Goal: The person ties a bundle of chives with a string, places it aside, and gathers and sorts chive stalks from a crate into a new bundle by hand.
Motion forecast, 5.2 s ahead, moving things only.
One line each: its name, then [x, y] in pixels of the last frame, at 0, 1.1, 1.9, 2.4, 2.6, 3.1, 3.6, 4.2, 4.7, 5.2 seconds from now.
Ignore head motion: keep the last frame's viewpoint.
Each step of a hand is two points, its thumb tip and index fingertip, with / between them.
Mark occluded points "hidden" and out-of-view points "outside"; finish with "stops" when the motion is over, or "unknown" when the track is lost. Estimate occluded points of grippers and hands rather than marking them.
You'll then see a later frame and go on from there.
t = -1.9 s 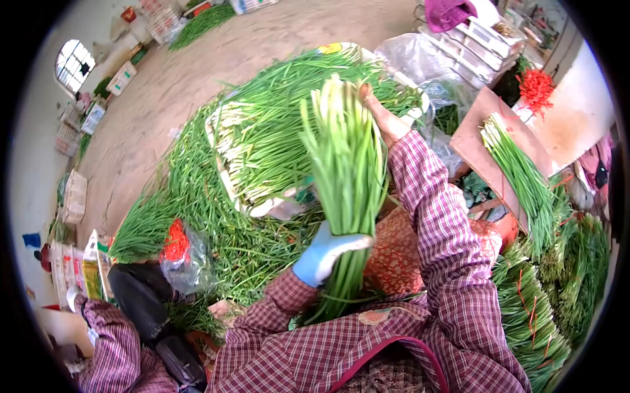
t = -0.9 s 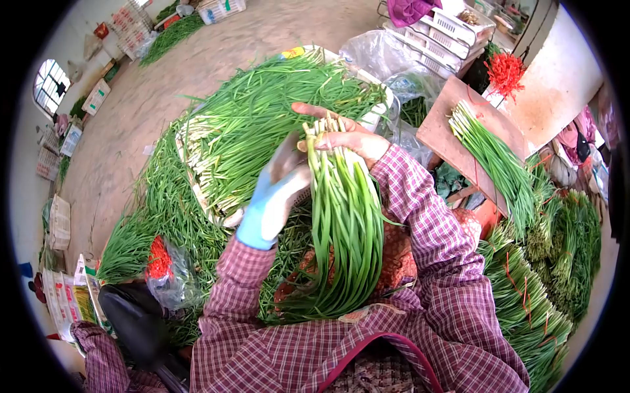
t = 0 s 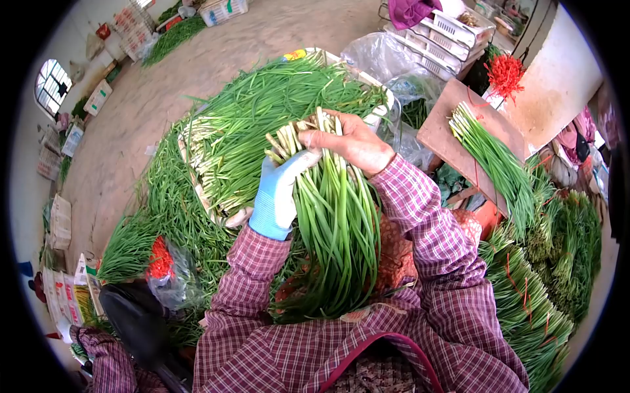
large bunch of chives: [335, 206] [315, 185] [322, 169] [260, 203] [192, 202] [237, 191] [216, 196] [280, 189] [298, 197] [289, 184]
left hand: [304, 152]/[311, 140] [302, 164]/[300, 153] [325, 146]/[318, 142] [195, 150]/[208, 146] [144, 148]/[153, 143] [184, 119]/[188, 114] [206, 133]/[208, 123] [234, 121]/[257, 115] [251, 124]/[270, 102] [264, 115]/[276, 108]
right hand: [304, 136]/[295, 131] [317, 74]/[316, 70] [328, 85]/[325, 83] [408, 54]/[406, 66] [424, 30]/[419, 35] [220, 165]/[232, 148] [265, 159]/[264, 159] [236, 108]/[233, 104] [239, 112]/[242, 91] [279, 110]/[295, 104]

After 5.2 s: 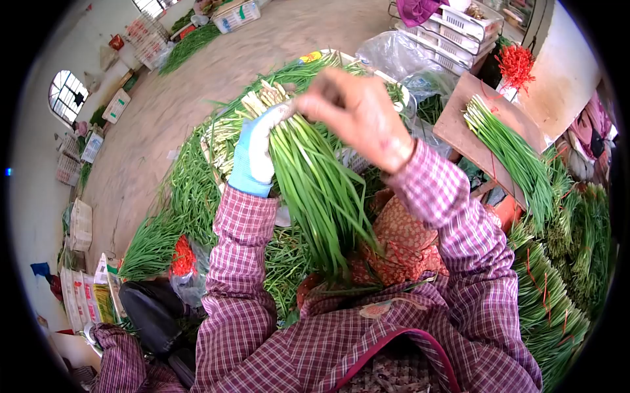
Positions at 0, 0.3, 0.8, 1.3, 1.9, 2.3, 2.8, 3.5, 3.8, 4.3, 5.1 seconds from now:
large bunch of chives: [310, 177] [303, 180] [286, 172] [276, 148] [263, 156] [265, 146] [269, 151] [274, 162] [278, 166] [391, 218] [382, 212]
left hand: [285, 112]/[295, 105] [280, 122]/[287, 107] [249, 95]/[259, 91] [233, 76]/[246, 67] [204, 95]/[219, 87] [218, 85]/[229, 83] [226, 87]/[237, 81] [242, 97]/[251, 95] [287, 106]/[277, 93] [464, 279]/[463, 275] [451, 281]/[455, 274]
right hand: [299, 103]/[313, 99] [300, 129]/[309, 120] [316, 107]/[321, 103] [298, 182]/[305, 172] [345, 217]/[347, 210] [279, 193]/[282, 185] [287, 173]/[289, 164] [302, 176]/[303, 179] [335, 184]/[336, 146] [465, 190]/[461, 173] [410, 244]/[414, 237]

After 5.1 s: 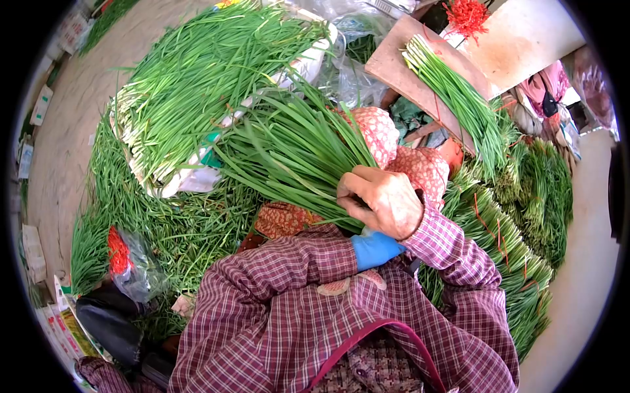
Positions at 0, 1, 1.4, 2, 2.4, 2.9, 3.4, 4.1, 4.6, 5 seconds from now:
large bunch of chives: [310, 162] [316, 165] [317, 166] [181, 123] [108, 81] outside [553, 67] [448, 83] stops
left hand: [401, 234]/[405, 226] [400, 238]/[404, 232] [406, 238]/[403, 234] [103, 29]/outside unknown
right hand: [349, 200]/[353, 192] [348, 141]/[355, 130] [401, 131]/[394, 134] [180, 102]/outside [305, 120]/[311, 96] unknown

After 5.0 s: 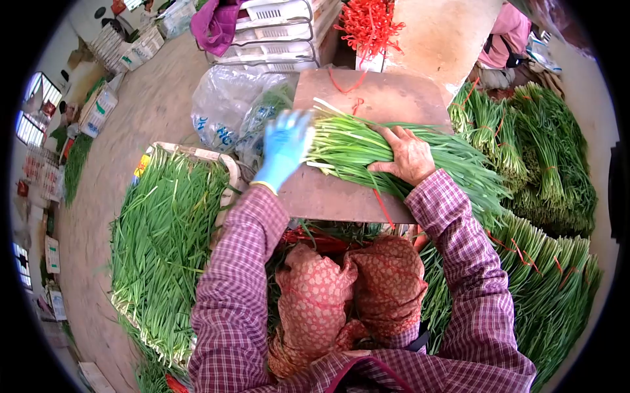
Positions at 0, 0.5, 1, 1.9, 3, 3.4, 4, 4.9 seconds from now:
left hand: [309, 132]/[307, 113] [327, 128]/[312, 128] [245, 116]/[238, 109] [323, 114]/[323, 114] [324, 116]/[327, 111] [330, 120]/[327, 116] [336, 119]/[332, 116] [209, 93]/[203, 96]

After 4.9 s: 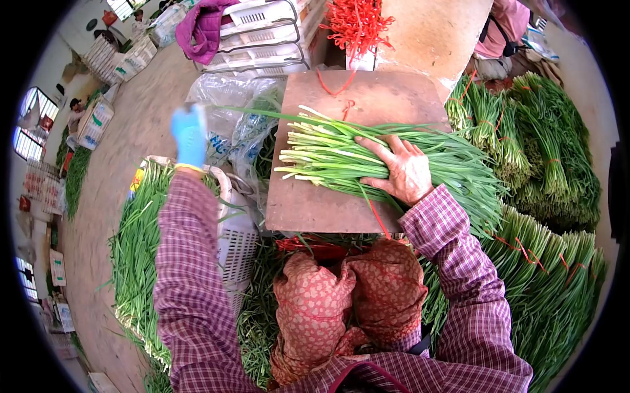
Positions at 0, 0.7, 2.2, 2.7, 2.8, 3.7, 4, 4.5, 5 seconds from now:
large bunch of chives: [372, 162] [379, 154] [375, 151] [376, 149] [378, 148] [379, 148] [377, 148] [377, 144] [367, 143]
left hand: [194, 106]/[189, 110] [301, 165]/[296, 157] [308, 190]/[290, 174] [312, 169]/[309, 169] [314, 171]/[313, 166] [327, 177]/[311, 171] [317, 169]/[310, 168] [209, 162]/[208, 165] [223, 347]/[219, 337]
right hand: [367, 179]/[360, 138] [365, 179]/[361, 135] [362, 176]/[366, 129] [359, 190]/[363, 131] [361, 183]/[366, 129] [361, 179]/[368, 129] [361, 178]/[367, 128] [363, 180]/[372, 129] [316, 208]/[309, 157]

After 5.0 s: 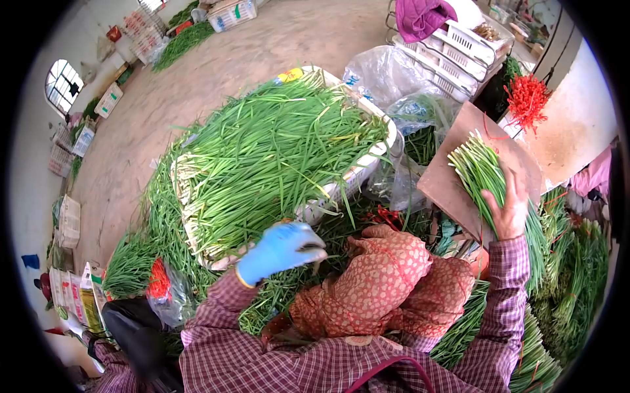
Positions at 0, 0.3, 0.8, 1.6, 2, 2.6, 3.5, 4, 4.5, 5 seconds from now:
large bunch of chives: [492, 182] [501, 196] stops
small handful of chives: hidden hidden [296, 78] [296, 78] [296, 78] [296, 78] [296, 78] [319, 79] [305, 61] [287, 50]
left hand: [325, 255]/[321, 245] [313, 137]/[304, 136] [307, 113]/[307, 111] [319, 91]/[315, 88] [325, 119]/[319, 112] [320, 80]/[314, 80] [321, 90]/[304, 74] [316, 95]/[303, 85] [292, 72]/[291, 67] [297, 90]/[292, 71]
right hand: [484, 191]/[503, 161] [394, 174]/[397, 163] [382, 173]/[383, 166] [365, 169]/[364, 164] [362, 169]/[362, 165] [365, 170]/[364, 165] [365, 168]/[367, 164] [365, 167]/[368, 164] [373, 126]/[379, 114] [274, 84]/[296, 57]

